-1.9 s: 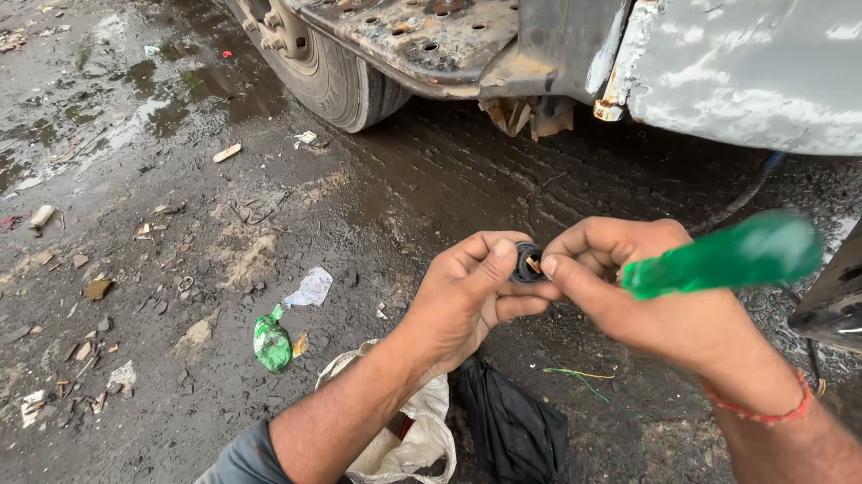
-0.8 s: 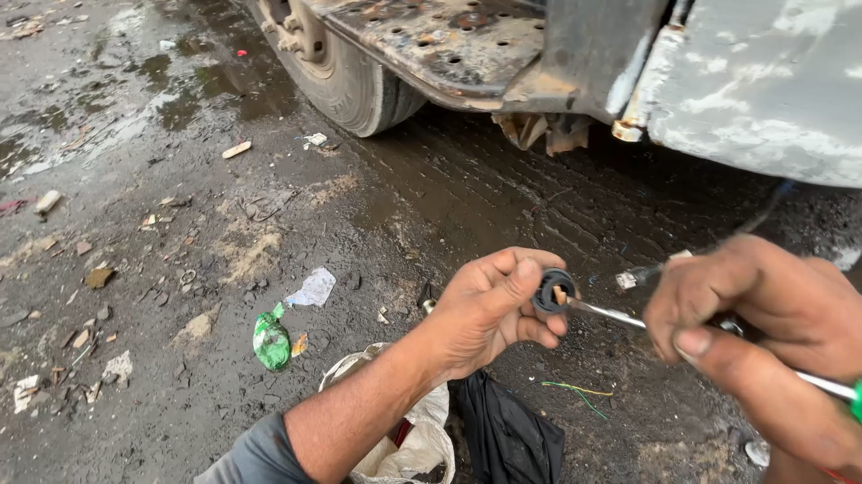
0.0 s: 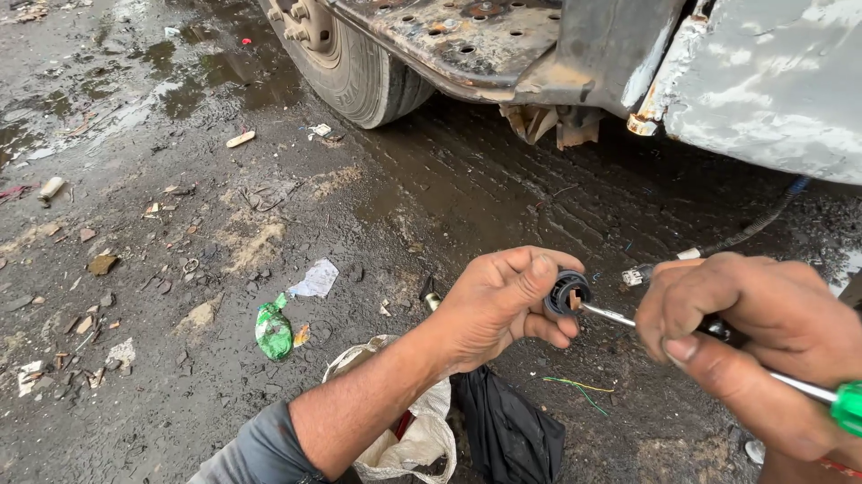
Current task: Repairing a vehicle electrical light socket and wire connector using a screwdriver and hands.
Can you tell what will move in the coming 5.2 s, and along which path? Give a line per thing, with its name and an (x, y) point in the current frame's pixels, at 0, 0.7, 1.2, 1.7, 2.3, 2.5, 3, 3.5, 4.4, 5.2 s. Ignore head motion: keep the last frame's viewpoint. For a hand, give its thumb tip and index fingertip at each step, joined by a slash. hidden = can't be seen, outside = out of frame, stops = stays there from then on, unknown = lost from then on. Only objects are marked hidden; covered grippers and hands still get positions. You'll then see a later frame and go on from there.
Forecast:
black round light socket: (568, 293) (541, 277) (536, 269) (531, 264) (523, 246) (520, 243) (533, 173) (590, 127) (613, 146) (621, 151)
green-handled screwdriver: (824, 395) (749, 326) (760, 281) (728, 225) (674, 327) (657, 326) (745, 297) outside (795, 337) (783, 320)
left hand: (543, 260)/(577, 269) (526, 249)/(552, 246) (522, 253)/(541, 247) (518, 249)/(537, 241) (508, 242)/(523, 225) (504, 235)/(517, 220) (511, 160)/(534, 154) (556, 113)/(587, 107) (589, 144)/(601, 116) (597, 152)/(612, 124)
right hand: (677, 345)/(683, 340) (639, 292)/(645, 290) (669, 272)/(665, 236) (685, 247)/(644, 247) (604, 275)/(609, 269) (585, 280)/(591, 272) (629, 254)/(673, 254) (785, 258)/(799, 237) (670, 240)/(721, 246) (673, 232)/(713, 234)

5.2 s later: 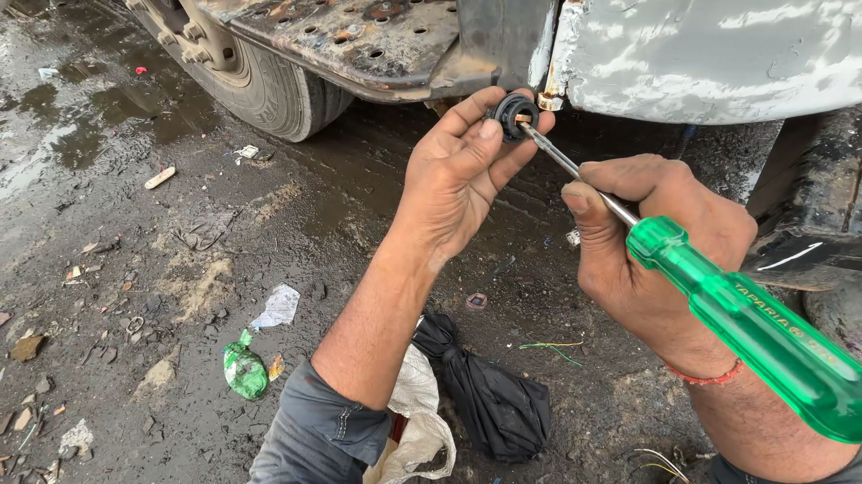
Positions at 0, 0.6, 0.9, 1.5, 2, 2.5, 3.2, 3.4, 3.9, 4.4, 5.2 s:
black round light socket: (517, 117) (515, 124) (514, 126) (517, 142) (523, 144) (521, 151) (523, 164) (521, 165) (522, 157) (517, 157) (512, 146)
green-handled screwdriver: (665, 247) (670, 224) (751, 225) (740, 224) (691, 227) (689, 206) (689, 227) (682, 226) (714, 218) (686, 217) (742, 198)
left hand: (494, 122)/(505, 92) (497, 126)/(509, 100) (490, 124)/(507, 102) (490, 122)/(521, 111) (493, 121)/(524, 109) (500, 131)/(527, 119) (505, 140)/(530, 133) (505, 142)/(527, 138) (502, 145)/(523, 127) (499, 148)/(520, 129) (495, 151)/(506, 121)
right hand: (565, 186)/(599, 182) (567, 172)/(600, 167) (627, 175)/(654, 175) (612, 188)/(642, 182) (587, 216)/(627, 206) (579, 205)/(609, 186) (594, 231)/(602, 207) (593, 231)/(595, 202) (600, 213)/(610, 195) (579, 203)/(597, 186) (605, 176)/(635, 169)

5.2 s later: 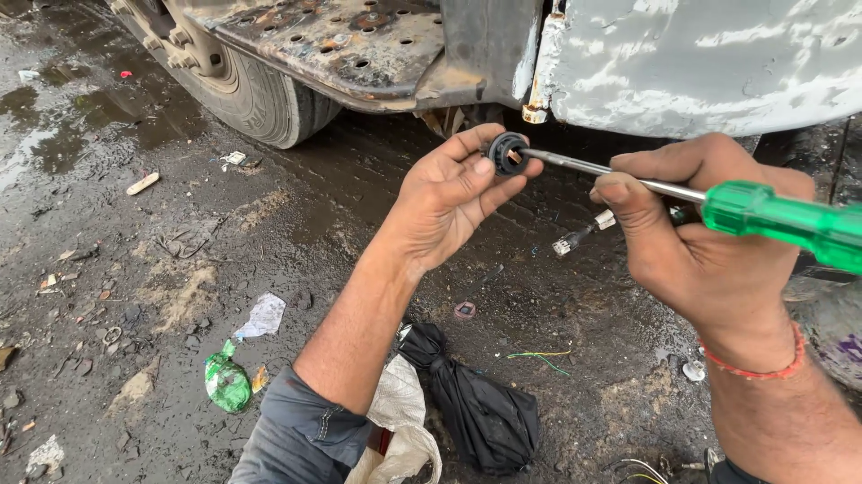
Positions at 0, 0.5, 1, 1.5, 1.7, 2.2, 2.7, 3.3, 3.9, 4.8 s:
black round light socket: (508, 153) (511, 157) (515, 162) (518, 165) (521, 167) (516, 162) (512, 159) (512, 153) stops
green-handled screwdriver: (730, 207) (732, 214) (694, 218) (713, 196) (671, 231) (707, 190) (749, 244) (687, 242) (674, 248) (795, 204)
left hand: (491, 158)/(502, 129) (495, 165)/(505, 128) (501, 172)/(508, 134) (504, 175)/(512, 144) (506, 176)/(513, 143) (504, 171)/(514, 142) (496, 167)/(508, 138) (497, 171)/(502, 133) (498, 170)/(502, 132) (495, 159)/(505, 126)
right hand: (599, 184)/(628, 178) (599, 183)/(632, 176) (575, 185)/(611, 179) (587, 175)/(621, 178) (569, 195)/(597, 189) (592, 172)/(604, 176) (610, 207)/(639, 200) (570, 208)/(601, 195) (558, 208)/(590, 206) (667, 174)/(666, 178)

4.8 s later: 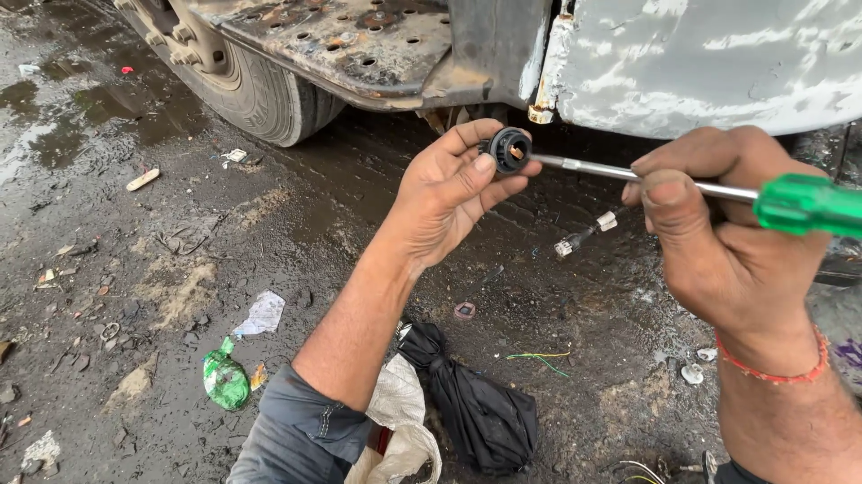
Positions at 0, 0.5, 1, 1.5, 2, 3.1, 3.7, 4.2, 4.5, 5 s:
black round light socket: (509, 149) (514, 160) (512, 141) (550, 160) (565, 179) (493, 152) (511, 158) (513, 157) (515, 160) (517, 177)
green-handled screwdriver: (778, 203) (760, 205) (714, 155) (674, 142) (648, 147) (714, 164) (747, 161) (716, 172) (699, 184) (691, 213)
left hand: (492, 158)/(501, 126) (493, 162)/(511, 134) (498, 151)/(505, 124) (574, 176)/(548, 139) (578, 188)/(560, 158) (478, 147)/(503, 125) (486, 146)/(514, 139) (486, 146)/(517, 142) (489, 148)/(520, 143) (493, 155)/(523, 173)
right hand: (656, 173)/(657, 177) (633, 186)/(642, 183) (649, 152)/(616, 175) (622, 157)/(573, 156) (606, 166)/(586, 188) (651, 163)/(604, 147) (633, 147)/(629, 149) (609, 161)/(603, 159) (597, 177)/(594, 175) (583, 207)/(585, 199)

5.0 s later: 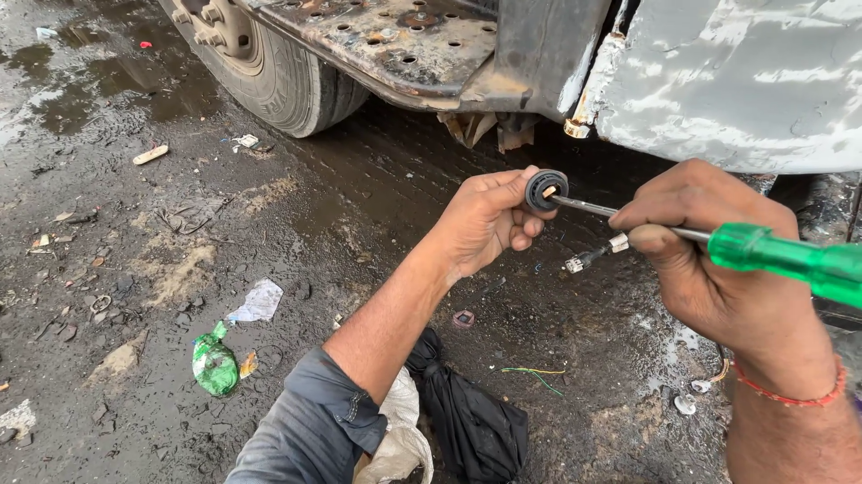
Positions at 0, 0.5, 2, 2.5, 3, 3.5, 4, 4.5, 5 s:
black round light socket: (545, 191) (544, 202) (530, 209) (534, 209) (534, 213) (533, 219) (522, 222) (525, 228) (526, 207)
green-handled screwdriver: (735, 246) (723, 271) (729, 319) (741, 289) (719, 273) (700, 274) (630, 250) (648, 241) (693, 231)
left hand: (525, 166)/(552, 188) (533, 177)/(558, 191) (523, 178)/(545, 195) (530, 181)/(548, 194) (527, 186)/(548, 203) (532, 191)/(549, 208) (518, 200)/(527, 220) (522, 206)/(540, 228) (512, 189)/(536, 203)
right hand: (627, 229)/(626, 220) (623, 263)/(618, 246) (624, 288)/(606, 278) (626, 271)/(619, 248) (618, 268)/(607, 257) (604, 267)/(595, 256) (576, 241)/(555, 238) (570, 245)/(565, 236) (594, 232)/(595, 224)

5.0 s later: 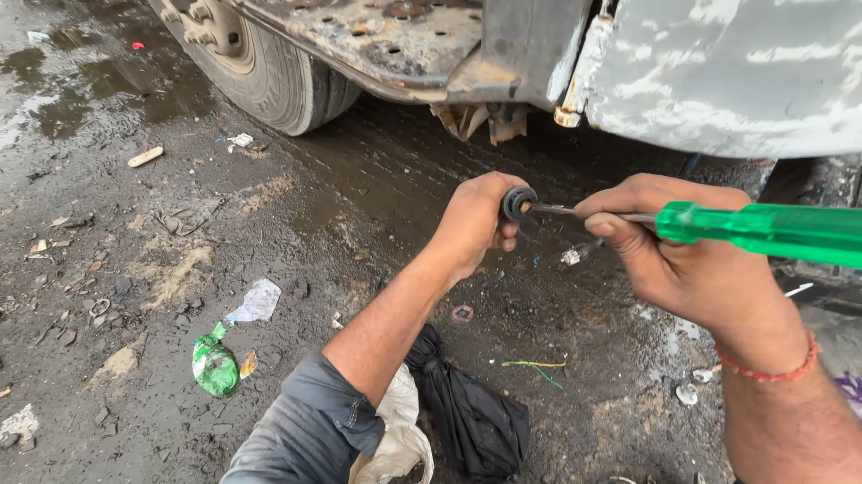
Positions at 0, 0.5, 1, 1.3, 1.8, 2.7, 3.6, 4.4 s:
black round light socket: (519, 203) (518, 187) (516, 187) (517, 185) (517, 188) (512, 183) stops
green-handled screwdriver: (683, 222) (670, 217) (647, 241) (634, 252) (657, 224) (667, 210) (642, 224) (670, 220)
left hand: (505, 186)/(529, 199) (498, 175)/(517, 168) (498, 175)/(520, 173) (499, 173)/(519, 172) (499, 174)/(515, 174) stops
right hand: (584, 226)/(585, 218) (577, 203)/(579, 196) (562, 223)/(560, 211) (557, 236)/(549, 220) (565, 212)/(565, 202) (574, 193)/(571, 188) (552, 200)/(552, 197) (579, 204)/(573, 193)

